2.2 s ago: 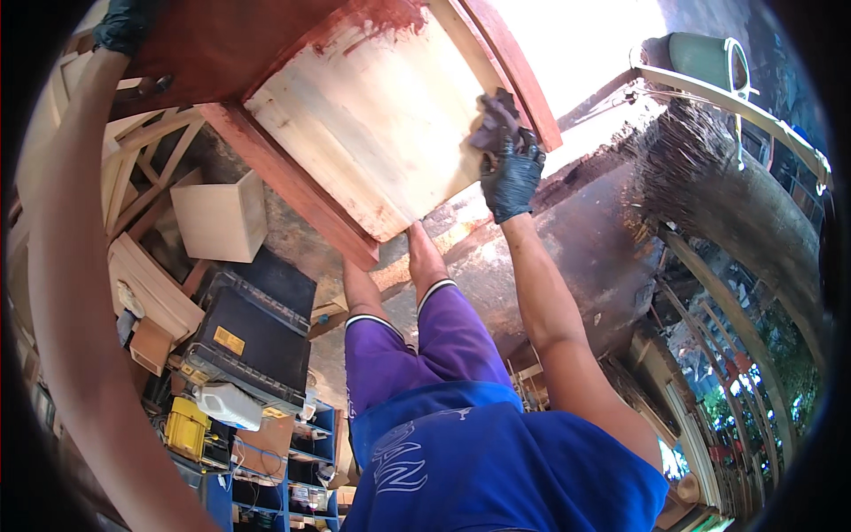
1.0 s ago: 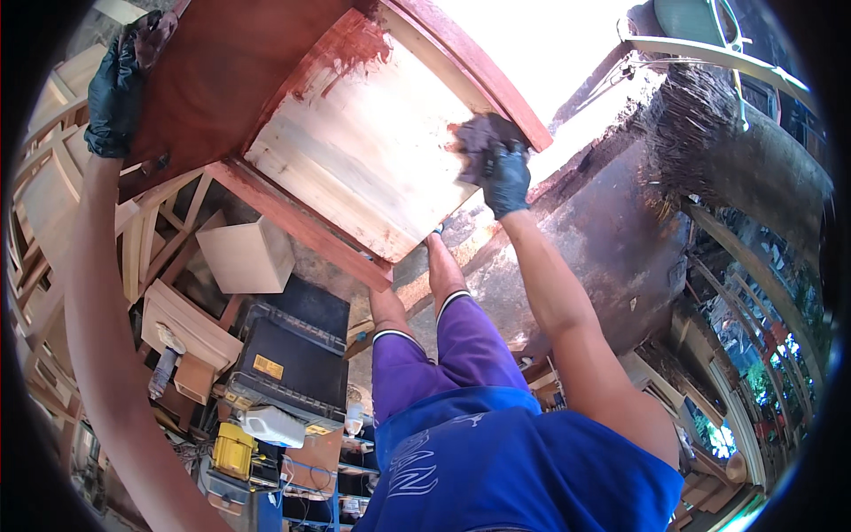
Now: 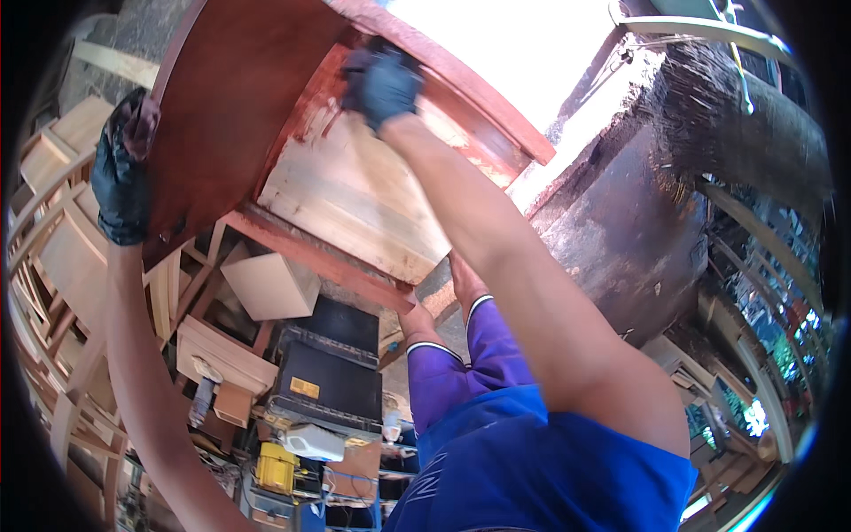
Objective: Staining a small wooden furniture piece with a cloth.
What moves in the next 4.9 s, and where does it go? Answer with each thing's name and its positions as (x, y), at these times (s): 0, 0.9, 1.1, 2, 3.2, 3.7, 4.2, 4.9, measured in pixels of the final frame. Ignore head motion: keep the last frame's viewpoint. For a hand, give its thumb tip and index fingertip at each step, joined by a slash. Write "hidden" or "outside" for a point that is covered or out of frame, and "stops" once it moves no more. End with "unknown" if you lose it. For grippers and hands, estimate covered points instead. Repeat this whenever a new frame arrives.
dark stain-soaked cloth: (364, 69) (426, 90) (475, 144) (410, 135) (486, 192) (462, 177) (455, 190) (460, 187)
mauve crumpled rag: (138, 124) (145, 103) (132, 117) (144, 95) (157, 118) hidden hidden (147, 83)
left hand: (125, 114)/(137, 84) (140, 89)/(153, 64) (119, 119)/(130, 94) (129, 102)/(139, 80) (133, 111)/(146, 80) unknown
right hand: (386, 54)/(383, 60) (467, 85)/(457, 89) (498, 136)/(481, 131) (406, 150)/(411, 145) (488, 168)/(473, 163) (466, 181)/(461, 161) (476, 161)/(462, 154) (464, 187)/(463, 171)

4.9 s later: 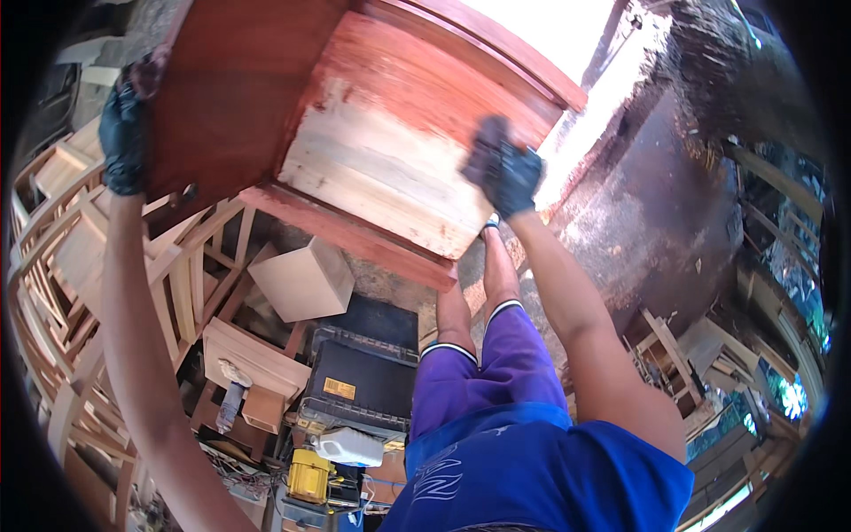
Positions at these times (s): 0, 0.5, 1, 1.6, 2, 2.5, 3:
dark stain-soaked cloth: (487, 149) (327, 56) (468, 93) (544, 140) (492, 176) (451, 167) (286, 104)
left hand: (128, 81)/(140, 65) (130, 79)/(141, 61) (132, 86)/(135, 69) (134, 75)/(141, 58) (133, 74)/(140, 59) (124, 76)/(136, 63) (89, 91)/(104, 78)
right hand: (490, 149)/(487, 133) (330, 49)/(336, 39) (480, 71)/(473, 75) (553, 132)/(557, 136) (502, 169)/(504, 146) (452, 177)/(450, 165) (282, 96)/(289, 79)

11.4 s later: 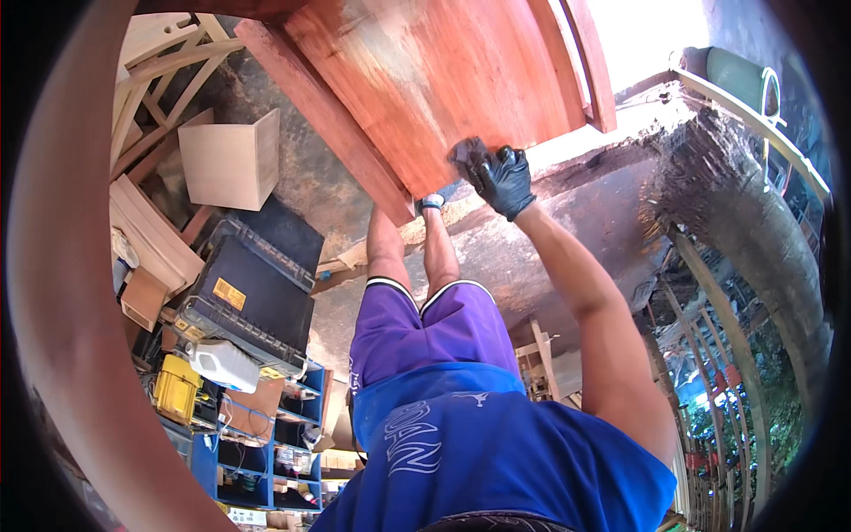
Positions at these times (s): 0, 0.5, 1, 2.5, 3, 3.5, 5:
dark stain-soaked cloth: (469, 160) (419, 27) outside (384, 60) (565, 376) (486, 501) (439, 481)
mauve crumpled rag: hidden hidden hidden hidden hidden (443, 480) (485, 422)
right hand: (467, 167)/(459, 142) (407, 32)/(419, 23) outside (382, 62)/(388, 41) (550, 368)/(574, 352) (487, 506)/(493, 502) (437, 482)/(435, 482)

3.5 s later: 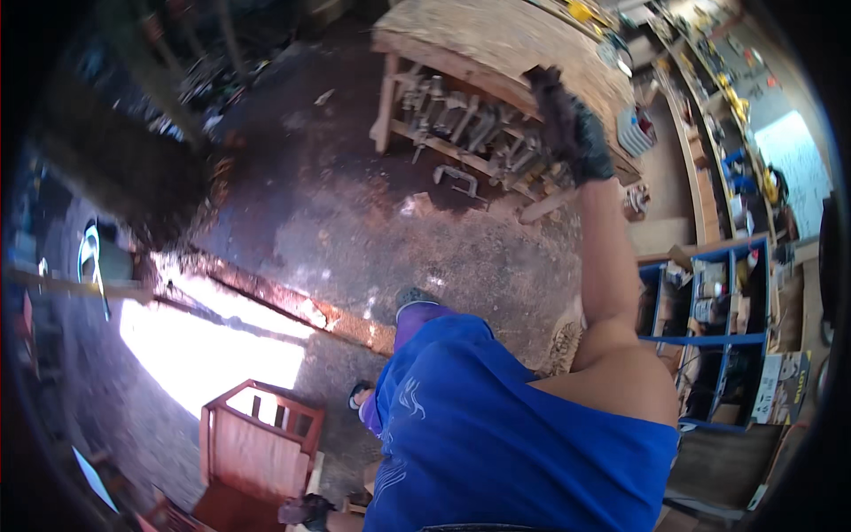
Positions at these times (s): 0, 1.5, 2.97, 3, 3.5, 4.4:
dark stain-soaked cloth: (549, 104) (629, 111) (539, 82) (498, 85) (247, 433) (267, 463)
mauve crumpled rag: (293, 511) (309, 417) (367, 454) (374, 468) (394, 497) (387, 467)
left hand: (165, 304)/(155, 295) (312, 398)/(281, 393) (363, 473)/(353, 457) (371, 480)/(362, 463) (406, 516)/(395, 509) (395, 476)/(397, 472)
right hand: (557, 94)/(545, 80) (633, 115)/(636, 114) (524, 101)/(518, 79) (499, 99)/(489, 79) (233, 436)/(229, 436) (273, 461)/(275, 466)

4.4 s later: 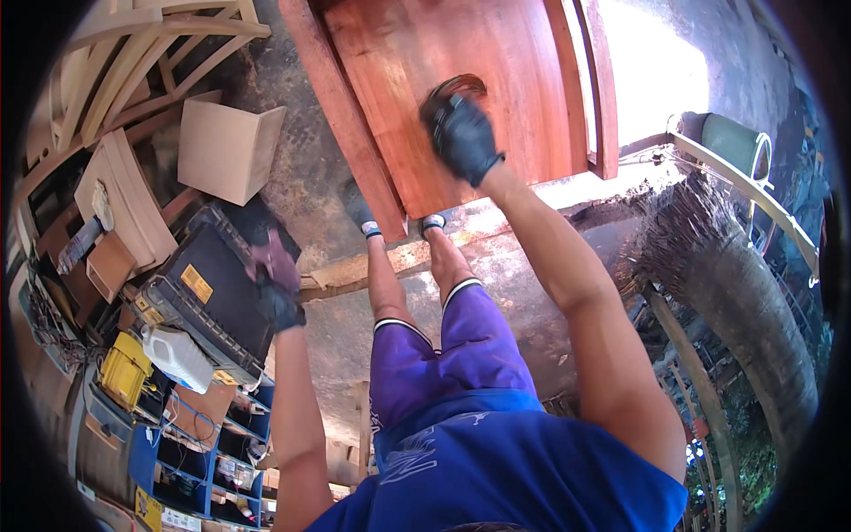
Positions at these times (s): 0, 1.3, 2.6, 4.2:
dark stain-soaked cloth: (441, 106) (396, 126) (421, 53) (466, 169)
mauve crumpled rag: (275, 261) (226, 219) (205, 262) (195, 102)
left hand: (258, 275)/(260, 264) (205, 222)/(215, 208) (197, 261)/(195, 250) (201, 94)/(189, 74)
right hand: (432, 126)/(423, 114) (410, 121)/(402, 106) (412, 51)/(416, 28) (475, 175)/(481, 163)

